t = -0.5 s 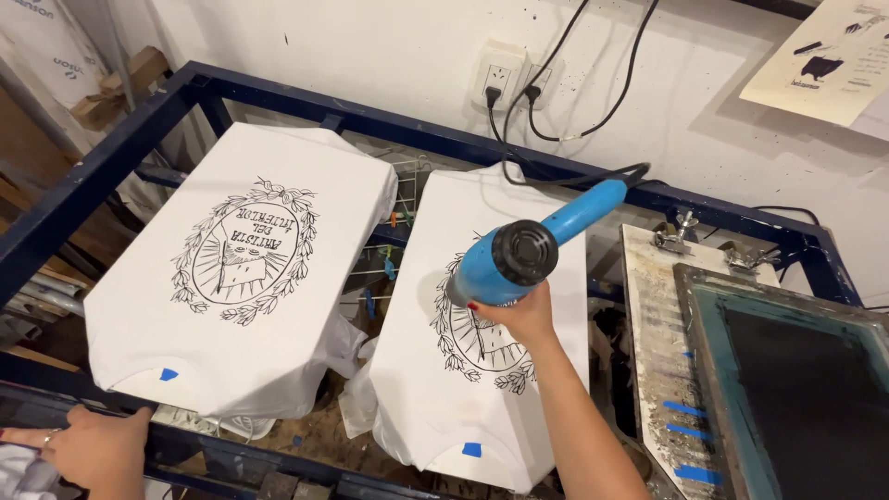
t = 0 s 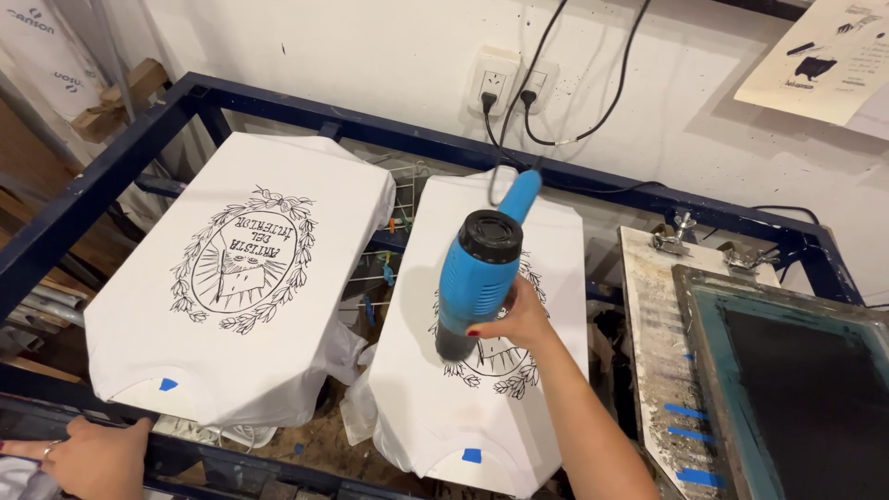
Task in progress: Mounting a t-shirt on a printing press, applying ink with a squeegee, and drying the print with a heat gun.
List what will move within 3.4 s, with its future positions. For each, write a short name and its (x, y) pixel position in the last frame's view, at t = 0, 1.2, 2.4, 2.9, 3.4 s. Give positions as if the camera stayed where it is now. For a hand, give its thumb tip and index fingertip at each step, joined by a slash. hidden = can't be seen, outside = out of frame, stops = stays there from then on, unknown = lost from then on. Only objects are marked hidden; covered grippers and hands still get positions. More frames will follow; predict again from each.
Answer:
blue heat gun: (483, 268) (541, 286) (628, 288) (613, 282) (633, 244)
left hand: (148, 417)/(80, 430) (142, 424)/(75, 442) (376, 385)/(375, 349) (497, 416)/(497, 366) (540, 397)/(535, 346)
right hand: (468, 331)/(476, 268) (507, 342)/(522, 290) (579, 332)/(616, 286) (581, 335)/(607, 284) (590, 279)/(622, 242)

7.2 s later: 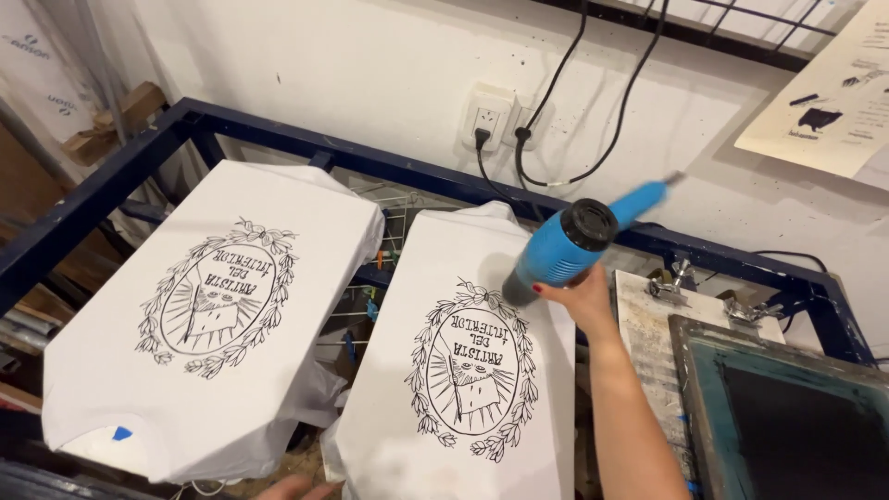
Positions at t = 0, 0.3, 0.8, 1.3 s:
blue heat gun: (571, 242) (591, 245) (675, 257) (677, 255)
left hand: (348, 466)/(342, 468) (439, 412)/(418, 356) (522, 338)/(504, 289) outside/(553, 446)
right hand: (535, 286)/(565, 247) (557, 290)/(585, 245) (624, 297)/(655, 251) (615, 317)/(649, 261)

